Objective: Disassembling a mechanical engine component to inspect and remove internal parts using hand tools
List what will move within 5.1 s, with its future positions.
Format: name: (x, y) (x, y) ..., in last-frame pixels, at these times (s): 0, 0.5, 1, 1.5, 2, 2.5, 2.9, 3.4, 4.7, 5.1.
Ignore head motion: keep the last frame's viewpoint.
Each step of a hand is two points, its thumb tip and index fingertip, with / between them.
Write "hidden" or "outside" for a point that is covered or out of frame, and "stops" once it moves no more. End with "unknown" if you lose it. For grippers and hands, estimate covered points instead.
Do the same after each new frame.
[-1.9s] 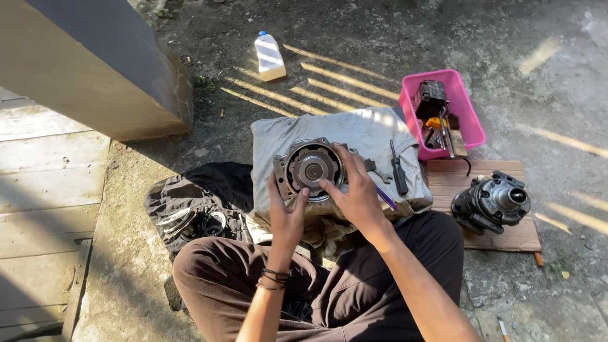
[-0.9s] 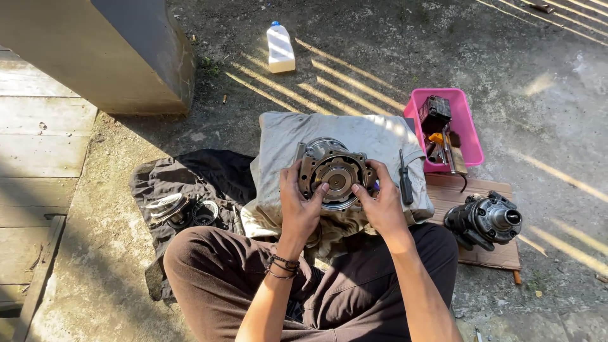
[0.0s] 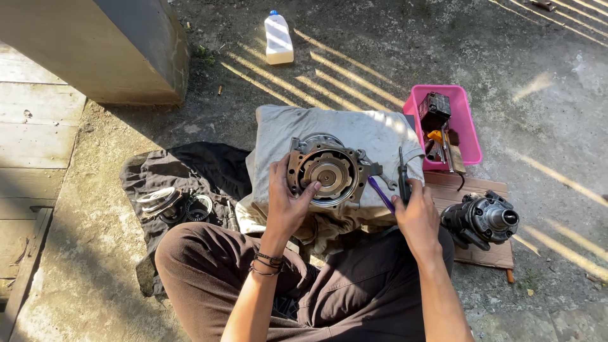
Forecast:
round metal engine housing: (328, 174) (331, 170) (326, 167) (319, 164) (320, 165) (320, 166) (317, 161) (316, 162) (321, 164) (323, 166)
black-handled screwdriver: (403, 179) (427, 170) (348, 169) (335, 160) (338, 165) (337, 164) (328, 161) (326, 145) (326, 143) (338, 144)
left hand: (322, 182)/(298, 153) (329, 182)/(304, 149) (322, 178)/(302, 142) (319, 179)/(301, 143) (316, 178)/(300, 143) (319, 181)/(302, 145) (320, 178)/(303, 144) (320, 171)/(303, 138) (320, 175)/(301, 141) (320, 177)/(304, 145)
right hand: (394, 198)/(407, 182) (448, 183)/(442, 174) (348, 171)/(350, 161) (329, 168)/(327, 151) (334, 171)/(329, 157) (332, 168)/(327, 153) (318, 161)/(323, 151) (320, 146)/(326, 139) (318, 144)/(324, 141) (326, 145)/(332, 144)

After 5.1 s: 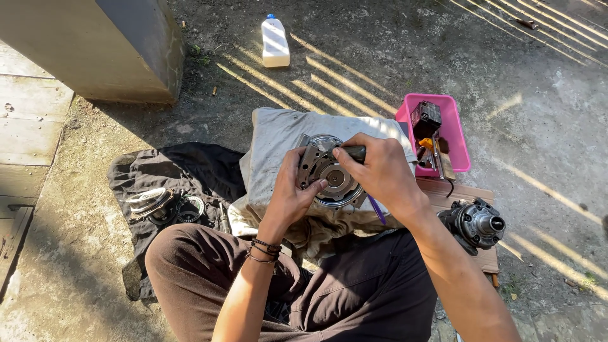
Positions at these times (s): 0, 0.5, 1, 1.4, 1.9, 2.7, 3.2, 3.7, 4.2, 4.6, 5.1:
round metal engine housing: (331, 173) (335, 176) (329, 174) (332, 175) (336, 183) (322, 176) (313, 169) (322, 169) (311, 152) (309, 141) (301, 132)
black-handled screwdriver: (350, 152) (396, 167) (377, 203) (322, 209) (325, 219) (327, 212) (329, 206) (393, 183) (390, 186) (383, 179) (383, 179)
left hand: (328, 183)/(312, 151) (329, 186)/(312, 153) (324, 185)/(302, 155) (326, 192)/(303, 159) (332, 200)/(310, 171) (309, 197)/(289, 171) (310, 182)/(286, 159) (319, 182)/(294, 160) (308, 163)/(285, 147) (308, 150)/(273, 119) (289, 140)/(262, 103)
right hand: (338, 152)/(343, 151) (389, 159)/(393, 164) (366, 208)/(370, 198) (316, 211)/(324, 195) (317, 226)/(326, 206) (297, 200)/(303, 191) (317, 210)/(315, 199) (389, 195)/(394, 180) (390, 203)/(398, 190) (432, 200)/(434, 190) (437, 168)/(443, 166)

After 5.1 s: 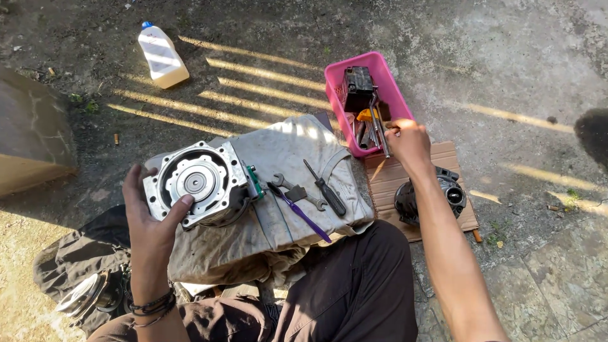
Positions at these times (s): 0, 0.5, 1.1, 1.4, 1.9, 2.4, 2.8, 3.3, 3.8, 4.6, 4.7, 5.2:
wooden-handled wire brush: (386, 116) (386, 109) (392, 110) (391, 110) (387, 110) (380, 124) (382, 130) (374, 133) stops
left hand: (188, 199)/(140, 166) (146, 194)/(116, 167) (344, 227)/(348, 217) (332, 205)/(336, 200) (331, 203)/(332, 197) (329, 205)/(331, 200) (328, 213)/(327, 206) (330, 210)/(328, 204) stops
right hand: (389, 135)/(395, 129) (377, 136)/(384, 124) (408, 126)/(409, 119) (403, 124)/(408, 120) (380, 144)/(386, 133) (372, 154)/(370, 145) (375, 136)/(393, 152) (399, 129)/(394, 126) (392, 130)/(387, 133) (394, 132)/(388, 131) (393, 132)/(386, 141) (391, 120)/(393, 119)

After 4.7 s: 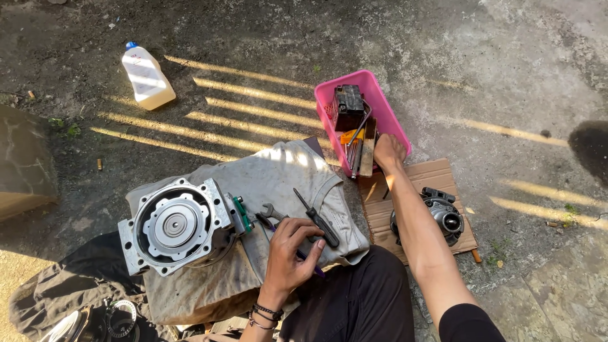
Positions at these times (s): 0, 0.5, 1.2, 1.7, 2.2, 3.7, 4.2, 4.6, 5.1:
wooden-handled wire brush: (368, 147) (368, 147) (385, 128) (383, 128) (382, 124) (379, 139) stops
left hand: (324, 243)/(320, 236) (322, 240)/(320, 234) (320, 239)/(318, 233) (320, 238)/(319, 233) (321, 239)/(319, 232) (302, 236)/(302, 231) (308, 241)/(310, 239) (316, 237)/(318, 235) (324, 236)/(326, 235)
right hand: (387, 146)/(381, 155) (385, 135)/(387, 133) (407, 138)/(400, 134) (381, 159)/(396, 156) (399, 144)/(397, 144) (357, 176)/(357, 171) (384, 140)/(393, 127) (388, 135)/(389, 132) (394, 138)/(396, 132)

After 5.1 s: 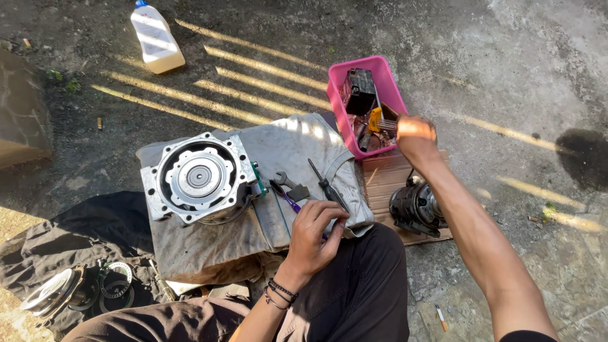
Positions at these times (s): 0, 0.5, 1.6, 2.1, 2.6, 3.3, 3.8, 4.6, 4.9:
hex key set in yellow holder: (379, 121) (384, 156) (413, 177) (416, 177) (428, 174) (431, 178) (435, 181) (441, 185) (437, 190)
left hand: (344, 216)/(348, 215) (379, 168)/(345, 152) (391, 171)/(382, 157) (394, 174)/(386, 155) (402, 174)/(397, 157) (406, 172)/(398, 159) (408, 174)/(400, 161) (403, 164)/(400, 172) (396, 166)/(395, 171)
right hand: (401, 133)/(403, 127) (416, 174)/(414, 172) (397, 157)/(402, 145) (391, 158)/(394, 152) (411, 153)/(407, 153) (410, 166)/(413, 161) (411, 169)/(413, 162) (413, 162)/(416, 160) (402, 168)/(410, 166)

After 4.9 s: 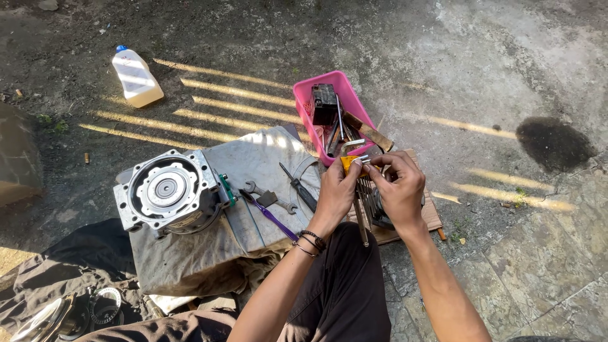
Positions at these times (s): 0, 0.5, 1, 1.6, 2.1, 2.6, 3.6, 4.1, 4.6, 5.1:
hex key set in yellow holder: (355, 166) (359, 165) (363, 167) (375, 166) (375, 167) (376, 170) (379, 177) (379, 176) (367, 163) (359, 166)
left hand: (356, 163)/(359, 169) (363, 163)/(364, 163) (363, 173)/(361, 161) (381, 171)/(369, 172) (380, 169)/(367, 171) (381, 171)/(373, 175) (374, 178)/(375, 165) (374, 176)/(375, 167) (360, 149)/(368, 149) (354, 150)/(363, 152)
right hand: (366, 166)/(373, 164) (371, 169)/(377, 160) (380, 171)/(382, 169) (387, 161)/(392, 160) (387, 160)/(388, 160) (386, 161)/(387, 162) (393, 171)/(391, 169) (390, 175)/(386, 168) (378, 153)/(376, 150) (366, 154)/(365, 151)

